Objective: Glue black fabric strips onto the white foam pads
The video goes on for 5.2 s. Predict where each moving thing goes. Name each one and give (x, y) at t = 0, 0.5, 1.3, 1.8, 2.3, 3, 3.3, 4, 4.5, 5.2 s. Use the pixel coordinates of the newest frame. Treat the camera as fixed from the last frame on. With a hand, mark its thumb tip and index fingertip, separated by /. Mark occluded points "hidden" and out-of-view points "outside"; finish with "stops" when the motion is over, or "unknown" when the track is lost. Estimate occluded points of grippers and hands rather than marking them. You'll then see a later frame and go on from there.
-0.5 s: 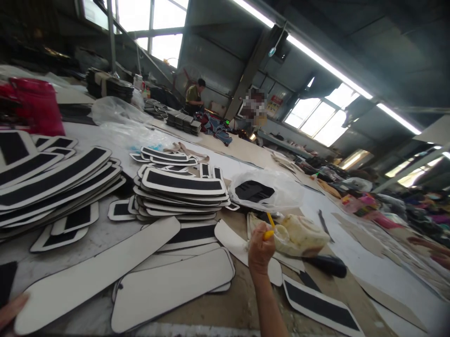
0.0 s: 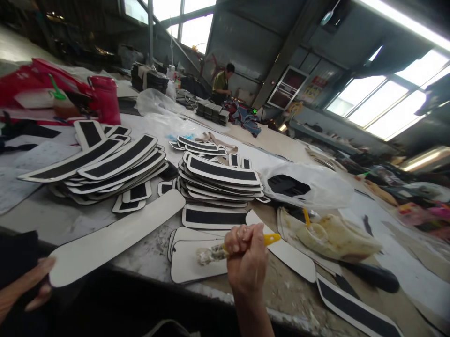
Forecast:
yellow-handled glue brush: (238, 247) (219, 252) (279, 257) (226, 255) (291, 256) (201, 283) (213, 298) (234, 311) (272, 270) (256, 258)
bunch of black fabric strips: hidden hidden (168, 262) (163, 262) (161, 260) (165, 285) (167, 289) (160, 294) (161, 251) (174, 245)
black fabric strip: hidden hidden hidden hidden hidden hidden hidden (197, 302) (213, 269) (213, 259)
right hand: (260, 224)/(245, 241) (240, 229)/(227, 247) (285, 243)/(273, 255) (242, 237)/(231, 252) (297, 244)/(284, 255) (177, 276)/(187, 286) (186, 283)/(197, 296) (217, 274)/(223, 287) (254, 260)/(254, 268) (250, 255)/(253, 260)

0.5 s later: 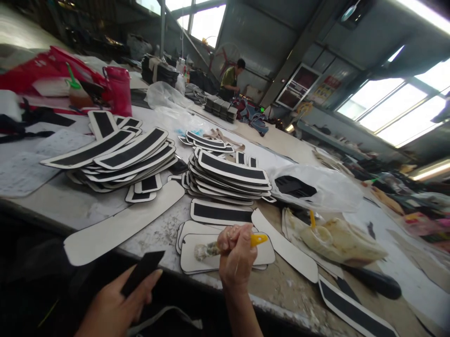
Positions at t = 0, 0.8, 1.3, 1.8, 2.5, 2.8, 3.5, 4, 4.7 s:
yellow-handled glue brush: (231, 246) (289, 255) (236, 249) (303, 254) (216, 273) (227, 287) (245, 302) (281, 267) (262, 255)
bunch of black fabric strips: hidden (180, 252) (175, 251) (174, 249) (181, 272) (184, 276) (175, 280) (175, 241) (184, 237)
black fabric strip: hidden hidden hidden hidden hidden hidden (210, 291) (223, 262) (221, 252)
right hand: (252, 225)/(238, 242) (296, 242)/(282, 253) (253, 234)/(241, 246) (310, 243)/(294, 253) (193, 264)/(202, 274) (203, 272)/(211, 285) (229, 266)/(233, 279) (263, 256)/(262, 264) (257, 251)/(259, 257)

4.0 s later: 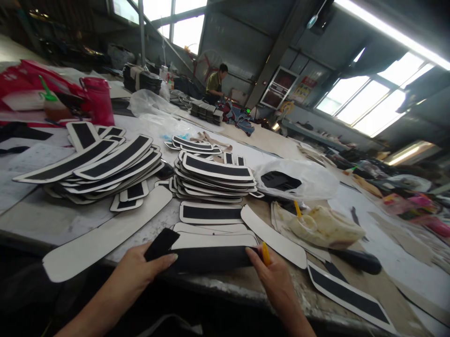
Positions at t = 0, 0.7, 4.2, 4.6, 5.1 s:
yellow-handled glue brush: (266, 257) (252, 250) (274, 253) (282, 267) (282, 275)
bunch of black fabric strips: (161, 244) (173, 240) (170, 234) (169, 233) (141, 238)
black fabric strip: (211, 259) (211, 252) (213, 249) (217, 250) (214, 245)
left hand: (178, 251)/(171, 254) (184, 245)/(179, 242) (180, 242)/(169, 246) (178, 238)/(169, 244) (164, 237)/(156, 250)
right hand: (249, 249)/(250, 257) (247, 247)/(250, 252) (266, 247)/(268, 258) (262, 246)/(264, 246) (269, 245)/(266, 246)

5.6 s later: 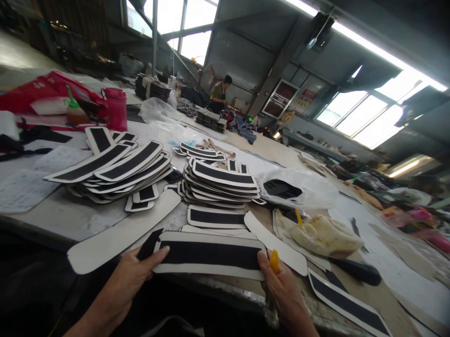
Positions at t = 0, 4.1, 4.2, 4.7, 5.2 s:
yellow-handled glue brush: (274, 279) (253, 243) (220, 231) (224, 246) (229, 242)
bunch of black fabric strips: (149, 245) (146, 220) (161, 226) (171, 244) (174, 238)
white foam pad: (210, 256) (172, 252) (178, 256) (189, 273) (189, 266)
black fabric strip: (210, 255) (171, 253) (178, 256) (189, 274) (190, 266)
left hand: (172, 244)/(167, 243) (173, 223)/(174, 223) (188, 233)/(189, 229) (197, 250)/(198, 242) (196, 239)/(198, 237)
right hand: (259, 254)/(259, 266) (225, 233)/(227, 236) (210, 235)/(215, 236) (200, 244)/(202, 248) (214, 236)/(211, 235)

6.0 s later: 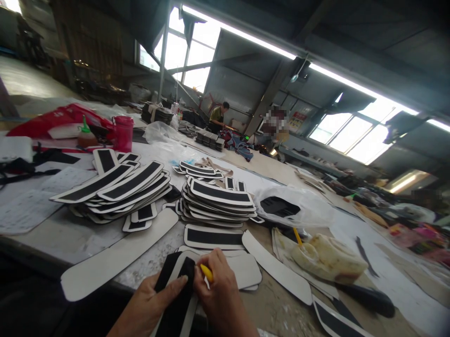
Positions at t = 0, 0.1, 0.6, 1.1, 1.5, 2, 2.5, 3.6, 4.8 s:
yellow-handled glue brush: (207, 274) (210, 277) (219, 279) (217, 275) (210, 279) (214, 268) (216, 268) (243, 321) (257, 283)
bunch of black fabric strips: (166, 271) (166, 268) (166, 268) (169, 267) (168, 266) (166, 262) (167, 258) (115, 238) hidden
white foam pad: (177, 302) (177, 301) (172, 319) (176, 319) (174, 316) (175, 310) (174, 314) (177, 302) (192, 262)
black fabric strip: (178, 302) (178, 301) (174, 319) (180, 319) (177, 316) (177, 311) (175, 314) (177, 299) (192, 260)
left hand: (191, 274)/(192, 277) (190, 272)/(192, 276) (187, 266)/(191, 287) (189, 273)/(195, 281) (196, 277)/(195, 274) (196, 271)/(193, 272) (192, 263)/(192, 264) (143, 242)/(138, 246) unknown
right hand: (204, 269)/(199, 272) (204, 274)/(200, 275) (201, 277)/(201, 269) (203, 270)/(204, 259) (198, 272)/(198, 263) (206, 262)/(207, 253) (196, 263)/(204, 270) (216, 327)/(214, 327) (252, 259)/(251, 277)

